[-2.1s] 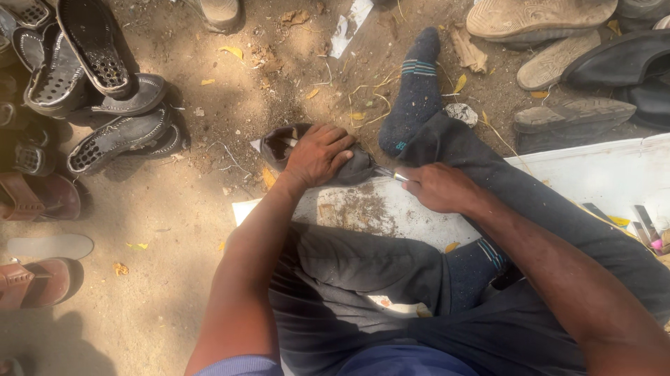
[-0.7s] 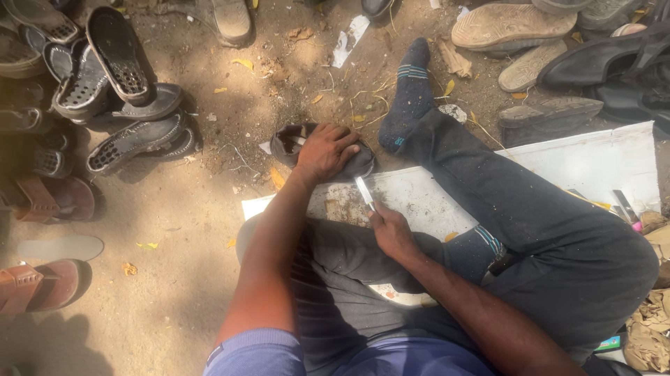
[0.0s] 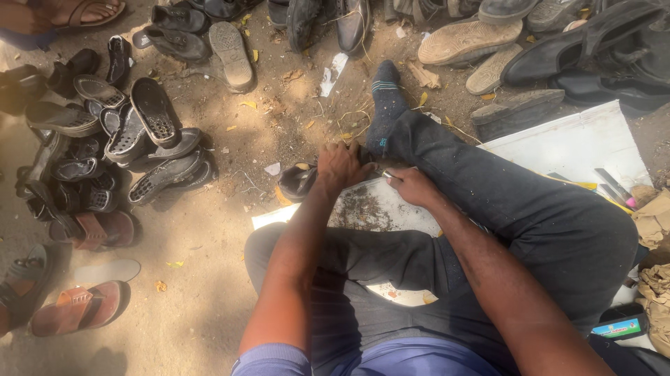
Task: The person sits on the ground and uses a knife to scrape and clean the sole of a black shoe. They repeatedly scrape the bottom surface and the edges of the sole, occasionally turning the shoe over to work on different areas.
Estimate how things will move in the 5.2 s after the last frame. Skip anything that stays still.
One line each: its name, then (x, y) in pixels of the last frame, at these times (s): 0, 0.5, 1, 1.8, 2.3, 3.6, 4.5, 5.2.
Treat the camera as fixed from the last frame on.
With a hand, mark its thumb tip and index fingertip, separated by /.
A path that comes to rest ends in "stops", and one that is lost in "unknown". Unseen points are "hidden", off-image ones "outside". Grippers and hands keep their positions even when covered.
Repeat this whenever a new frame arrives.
knife: (389, 175) (381, 186) (377, 162) (385, 181) (380, 191) (383, 200) (397, 238) (408, 229)
black shoe: (319, 175) (318, 179) (343, 184) (349, 184) (352, 181) (360, 181) (367, 171) (377, 176)
left hand: (376, 164)/(352, 148) (360, 152)/(350, 147) (359, 143)/(350, 149) (349, 137)/(345, 144) (348, 136)/(344, 144) (368, 174)/(348, 166) (377, 177)/(343, 160) (395, 209)/(386, 194)
right hand: (385, 180)/(382, 170) (381, 188)/(379, 179) (382, 171)/(381, 161) (391, 189)/(387, 183) (382, 198)/(381, 194) (382, 202)/(383, 202) (401, 251)/(400, 241) (411, 243)/(412, 233)

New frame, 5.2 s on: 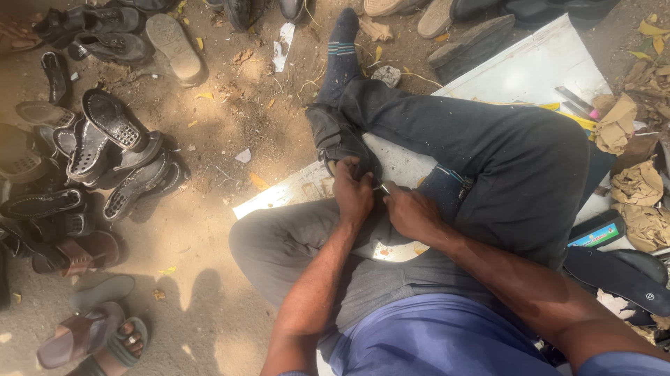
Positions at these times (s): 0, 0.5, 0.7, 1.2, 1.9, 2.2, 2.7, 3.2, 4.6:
knife: (384, 189) (392, 201) (384, 180) (377, 180) (385, 193) (386, 183) (359, 149) (352, 154) (362, 181)
black shoe: (343, 144) (348, 142) (347, 140) (348, 129) (351, 145) (325, 156) (314, 163) (301, 156) (308, 148)
left hand: (368, 173)/(356, 160) (374, 162)/(355, 152) (374, 160)/(355, 152) (370, 142)/(352, 137) (357, 174)/(362, 149) (362, 170)/(359, 153) (342, 145)/(337, 142) (327, 133)/(319, 127) (316, 125)/(309, 118)
right hand: (389, 202)/(389, 192) (392, 211)/(395, 198) (383, 190)/(385, 185) (370, 193)/(373, 179) (381, 202)/(380, 205) (381, 188)/(381, 186) (361, 161)/(358, 152) (355, 163)/(354, 156) (365, 188)/(364, 178)

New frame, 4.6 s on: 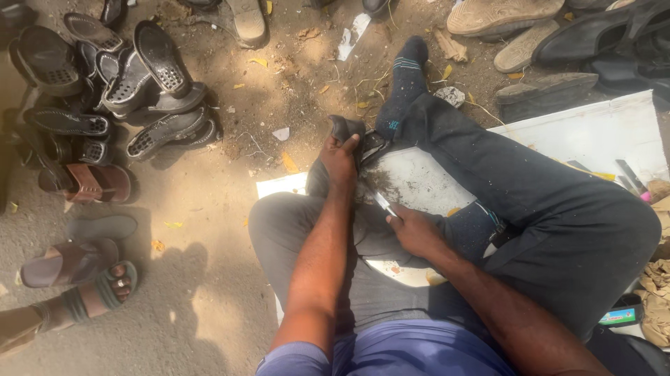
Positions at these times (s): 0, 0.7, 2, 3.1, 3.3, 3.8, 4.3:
knife: (386, 207) (384, 172) (384, 190) (384, 221) (373, 207) (385, 219) (393, 216)
black shoe: (340, 157) (344, 172) (344, 166) (340, 169) (338, 168) (338, 163) (352, 155)
left hand: (356, 137)/(351, 128) (356, 151)/(347, 142) (349, 149)/(348, 137) (330, 150)/(330, 132) (325, 149)/(325, 133) (370, 175)/(329, 138) (373, 162)/(335, 122)
right hand: (388, 215)/(388, 204) (389, 183)/(387, 174) (385, 199)/(385, 189) (384, 226)/(385, 215) (373, 213)/(374, 210) (383, 222)/(386, 218) (390, 219)/(391, 220)

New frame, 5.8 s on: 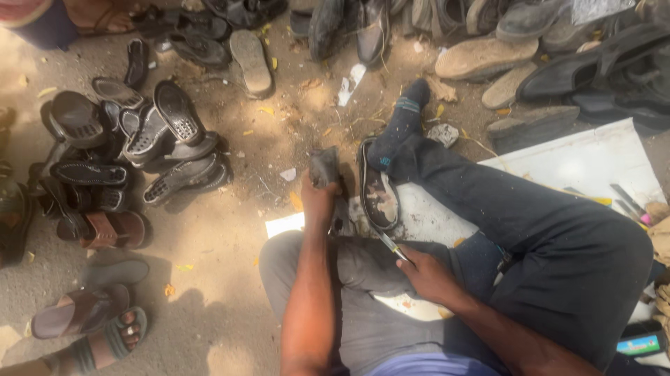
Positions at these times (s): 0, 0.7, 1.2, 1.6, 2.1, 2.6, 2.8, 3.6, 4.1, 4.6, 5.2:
knife: (395, 249) (383, 220) (402, 230) (395, 230) (391, 238) (408, 248) (392, 239) (409, 231) (402, 229) (433, 185) (416, 187)
black shoe: (330, 188) (354, 182) (355, 190) (353, 189) (357, 188) (350, 196) (335, 189) hidden hidden hidden hidden
black shoe sole: (378, 188) hidden hidden hidden hidden hidden (344, 195) (346, 191) (347, 190) (365, 257) (115, 120)
left hand: (338, 188)/(320, 163) (366, 204)/(345, 154) (377, 232)/(366, 178) (375, 191)/(354, 172) (365, 182)/(349, 164) (361, 187)/(349, 173) (345, 182)/(332, 171) outside (360, 202)/(347, 203) (354, 249)/(360, 250) (258, 138)/(268, 141)
right hand: (400, 259)/(396, 246) (392, 233)/(386, 222) (407, 237)/(404, 228) (396, 236)/(393, 226) (394, 248)/(394, 235) (409, 256)/(408, 251) (400, 252)/(401, 247) (413, 266)/(411, 255) (406, 239)/(404, 228) (441, 211)/(442, 193) (424, 213)/(424, 196)

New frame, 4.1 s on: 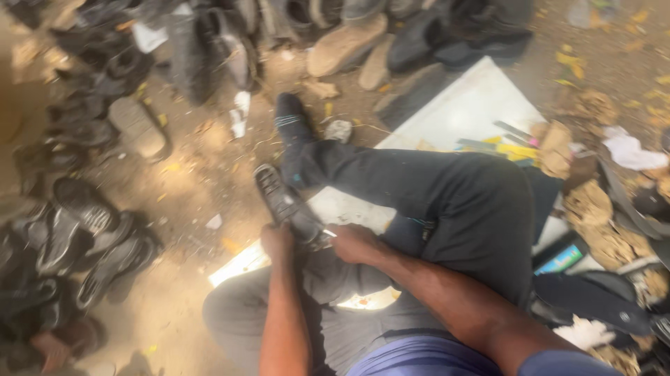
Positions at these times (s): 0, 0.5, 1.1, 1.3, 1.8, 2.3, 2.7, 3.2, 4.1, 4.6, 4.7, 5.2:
knife: (329, 233) (329, 187) (321, 193) (304, 216) (299, 215) (307, 215) (308, 224) (323, 217) (324, 244) (323, 228) (313, 219) (311, 218)
black shoe sole: (290, 207) (322, 266) (12, 233) (7, 231) stops
dusty grey-brown shoe with tan sole: (138, 128) (138, 128) (138, 128) (138, 128) (120, 121) (219, 180) (225, 185) (244, 213) (263, 215) (271, 207) (276, 215) (281, 212)
left hand: (290, 220)/(279, 225) (284, 273)/(292, 270) (154, 203)/(172, 199) (205, 164)/(212, 173) (151, 130)/(116, 132) (191, 208)/(206, 200) (248, 208)/(220, 203) (259, 219)/(250, 212) (286, 222)/(270, 208) (273, 213)/(276, 219) (271, 215)/(276, 215) (277, 216)/(282, 211)
right hand: (334, 241)/(331, 231) (342, 209)/(341, 191) (334, 215)/(332, 197) (316, 230)/(317, 216) (309, 224)/(308, 210) (318, 226)/(318, 216) (318, 236)/(317, 226) (330, 232)/(326, 220) (333, 262)/(328, 246) (331, 238)/(329, 228) (324, 231)/(323, 222) (315, 225)/(320, 222)

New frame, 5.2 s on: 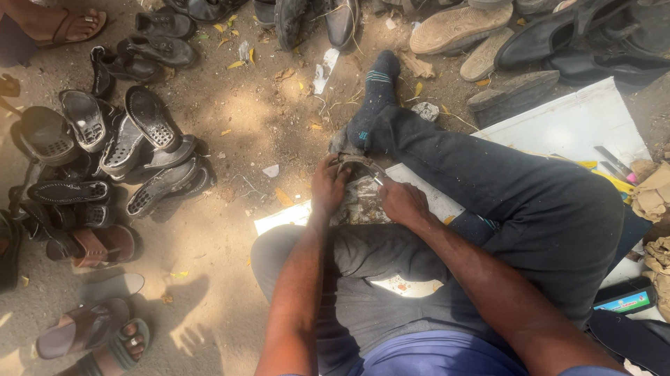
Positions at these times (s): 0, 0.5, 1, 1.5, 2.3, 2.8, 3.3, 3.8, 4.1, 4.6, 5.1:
knife: (378, 181) (362, 175) (360, 189) (353, 227) (385, 216) (387, 234) (387, 243) (380, 241) (390, 241) (416, 214) (398, 185)
dusty grey-brown shoe with tan sole: (351, 167) (347, 164) (347, 162) (342, 162) (363, 171) (361, 176) (365, 175) (380, 179) (375, 179) (353, 177) (323, 179)
left hand: (347, 169)/(350, 166) (344, 169)/(349, 168) (346, 169)/(349, 164) (339, 167)/(343, 163) (372, 173)/(373, 180) (353, 170)/(357, 165) (346, 171)/(354, 164) (376, 182)/(380, 190) (373, 219)/(376, 206) (389, 197)/(385, 189) (369, 162)/(364, 161)
right hand: (382, 188)/(384, 188) (371, 183)/(367, 183) (362, 197)/(361, 202) (355, 233)/(353, 228) (382, 220)/(383, 220) (386, 241)/(387, 243) (385, 253)/(380, 254) (378, 248)/(369, 247) (395, 254)/(389, 249) (422, 225)/(421, 226) (411, 195)/(407, 190)

